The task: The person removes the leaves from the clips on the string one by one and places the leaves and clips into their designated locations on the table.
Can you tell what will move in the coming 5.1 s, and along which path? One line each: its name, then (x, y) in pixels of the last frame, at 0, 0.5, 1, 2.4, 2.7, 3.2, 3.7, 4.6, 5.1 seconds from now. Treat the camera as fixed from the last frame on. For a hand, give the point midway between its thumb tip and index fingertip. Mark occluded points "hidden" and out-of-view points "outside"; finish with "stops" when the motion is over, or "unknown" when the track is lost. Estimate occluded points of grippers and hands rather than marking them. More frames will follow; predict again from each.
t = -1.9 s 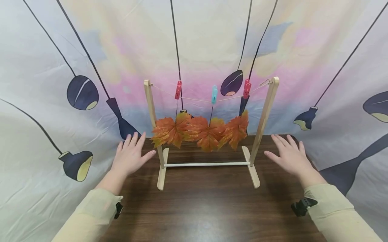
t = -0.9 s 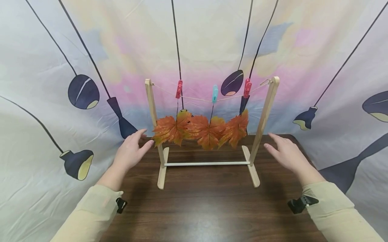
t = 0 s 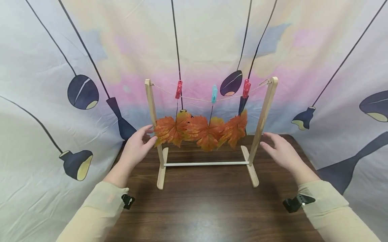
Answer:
orange maple leaf: (173, 130) (173, 130) (173, 130) (173, 130) (173, 130) (173, 130) (179, 132) (179, 135) (177, 137)
left hand: (149, 131) (153, 128) (159, 123) (171, 112) (173, 111) (173, 110) (175, 111) (173, 112) (172, 114)
right hand: (259, 138) (253, 136) (245, 129) (226, 122) (222, 121) (217, 121) (213, 117) (202, 107) (196, 103)

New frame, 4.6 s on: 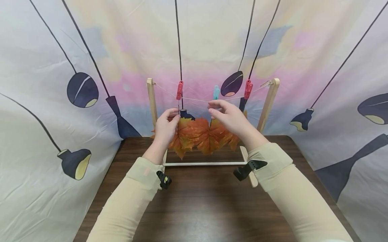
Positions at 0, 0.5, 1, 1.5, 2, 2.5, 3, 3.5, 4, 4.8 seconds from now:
orange maple leaf: (182, 135) (181, 137) (180, 137) (179, 137) (177, 138) (177, 137) (177, 136) (179, 135) (179, 137) (176, 141)
red clothespin: (180, 90) (180, 90) (180, 90) (180, 90) (180, 90) (178, 94) (178, 95) (184, 89) (185, 88) (188, 101)
left hand: (174, 112) (173, 113) (173, 114) (172, 114) (171, 114) (172, 114) (171, 114) (173, 112) (172, 113) (167, 117)
right hand: (204, 106) (198, 103) (189, 97) (182, 88) (175, 83) (173, 84) (174, 88) (182, 84) (185, 82) (187, 95)

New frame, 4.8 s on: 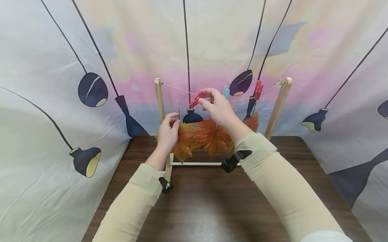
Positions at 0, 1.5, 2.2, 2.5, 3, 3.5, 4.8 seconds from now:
orange maple leaf: (183, 142) (180, 153) (177, 161) (174, 166) (170, 173) (168, 176) (165, 183)
red clothespin: (196, 101) (201, 119) (208, 130) (210, 136) (215, 142) (217, 147) (224, 159)
left hand: (174, 117) (170, 123) (168, 132) (165, 137) (161, 143) (160, 146) (158, 152)
right hand: (195, 95) (199, 114) (207, 126) (209, 132) (214, 138) (215, 143) (223, 156)

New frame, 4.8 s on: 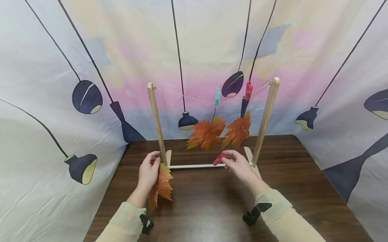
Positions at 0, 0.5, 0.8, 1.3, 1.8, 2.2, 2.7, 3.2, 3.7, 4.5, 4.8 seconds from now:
orange maple leaf: (161, 186) (162, 188) (160, 189) (159, 192) (156, 197) (155, 200) (153, 204) (147, 206) (144, 204) (143, 205) (143, 207)
red clothespin: (219, 159) (223, 163) (227, 164) (233, 169) (238, 173) (243, 177) (248, 182) (252, 190) (256, 195) (259, 198) (263, 199)
left hand: (154, 156) (156, 158) (155, 159) (153, 163) (152, 169) (152, 172) (152, 175) (152, 180) (151, 182) (151, 187) (153, 188)
right hand: (218, 157) (222, 161) (225, 164) (230, 168) (236, 172) (242, 176) (247, 181) (253, 190) (257, 194) (261, 199) (265, 201)

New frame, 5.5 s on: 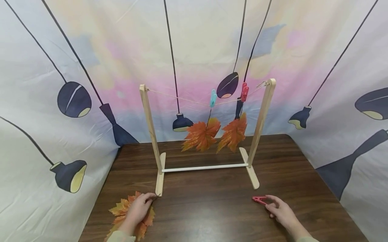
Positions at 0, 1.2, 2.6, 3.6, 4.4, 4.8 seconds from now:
orange maple leaf: (134, 216) (135, 227) stops
left hand: (149, 200) (146, 192) (147, 182) (152, 167) (159, 159) (159, 158)
right hand: (262, 201) (264, 204) (266, 187) (265, 172) (262, 165) (257, 164)

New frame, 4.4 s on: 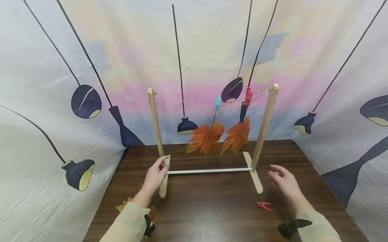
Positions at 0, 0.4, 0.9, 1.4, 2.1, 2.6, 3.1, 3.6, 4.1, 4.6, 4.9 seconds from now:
left hand: (163, 160) (164, 159) (168, 157) (172, 153) (174, 146) (176, 143) (180, 138) (183, 134) (185, 130) (191, 125) (193, 125)
right hand: (266, 169) (261, 167) (258, 165) (254, 162) (252, 156) (249, 153) (247, 152) (247, 149) (245, 144) (247, 138) (246, 136)

